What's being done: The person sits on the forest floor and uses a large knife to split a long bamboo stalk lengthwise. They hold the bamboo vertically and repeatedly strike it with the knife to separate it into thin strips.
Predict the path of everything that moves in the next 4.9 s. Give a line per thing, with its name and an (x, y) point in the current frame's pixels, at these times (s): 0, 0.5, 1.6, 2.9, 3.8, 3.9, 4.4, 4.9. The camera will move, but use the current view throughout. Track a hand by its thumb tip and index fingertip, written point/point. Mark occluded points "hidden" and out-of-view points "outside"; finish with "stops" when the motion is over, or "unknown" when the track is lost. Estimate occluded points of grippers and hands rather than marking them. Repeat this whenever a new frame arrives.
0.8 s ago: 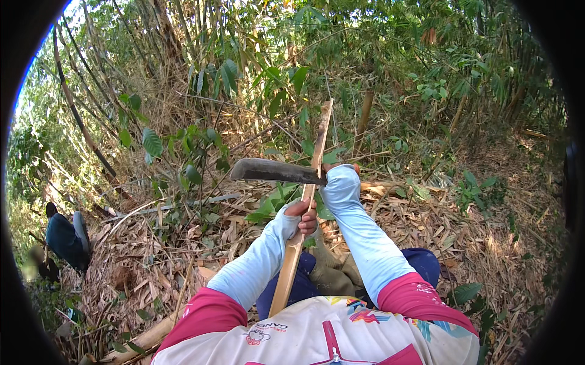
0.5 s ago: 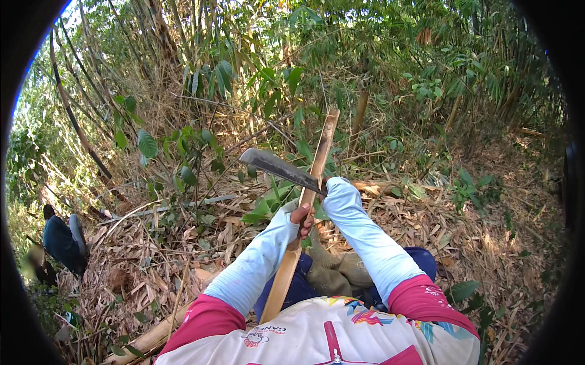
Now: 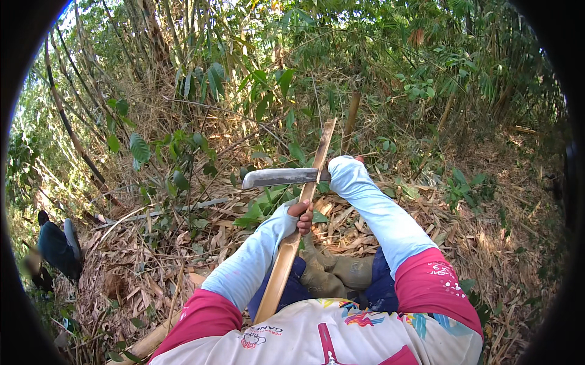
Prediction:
split bamboo strip: (301, 215) (290, 224) (285, 201) (259, 207) (222, 208) (218, 205) (273, 268) (291, 278)
large machete knife: (294, 176) (287, 190) (279, 141) (355, 218) (348, 239) (350, 240) (348, 239) (361, 239)
left hand: (309, 199)/(310, 209) (295, 214)/(299, 218) (292, 170)/(294, 175) (259, 196)/(269, 199) (207, 202)/(233, 201) (206, 199)/(231, 200) (273, 265)/(276, 275) (288, 282)/(288, 291)
right hand: (334, 182)/(335, 176) (326, 193)/(324, 188) (321, 154)/(321, 150) (378, 235)/(379, 231) (368, 246)/(368, 243) (370, 247)/(369, 244) (372, 247)/(372, 244) (376, 243)/(376, 241)

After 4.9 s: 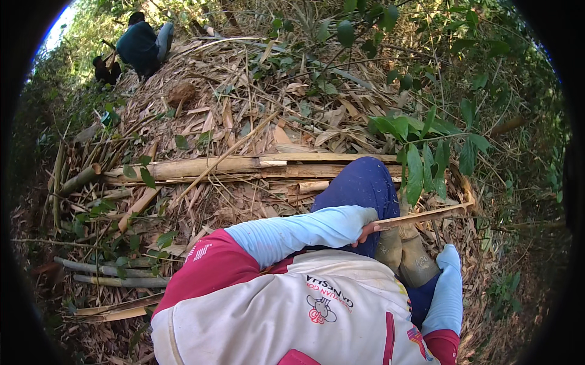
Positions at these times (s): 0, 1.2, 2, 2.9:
split bamboo strip: (382, 224) (435, 113) (405, 91) (385, 93)
large machete knife: (439, 237) (474, 218) (461, 212) (456, 206)
left hand: (377, 226)/(366, 232) (445, 118)/(454, 116) (411, 66)/(423, 70) (379, 89)/(403, 99)
right hand: (443, 254)/(444, 252) (458, 250)/(461, 251) (451, 247)/(456, 247) (456, 240)/(456, 240)

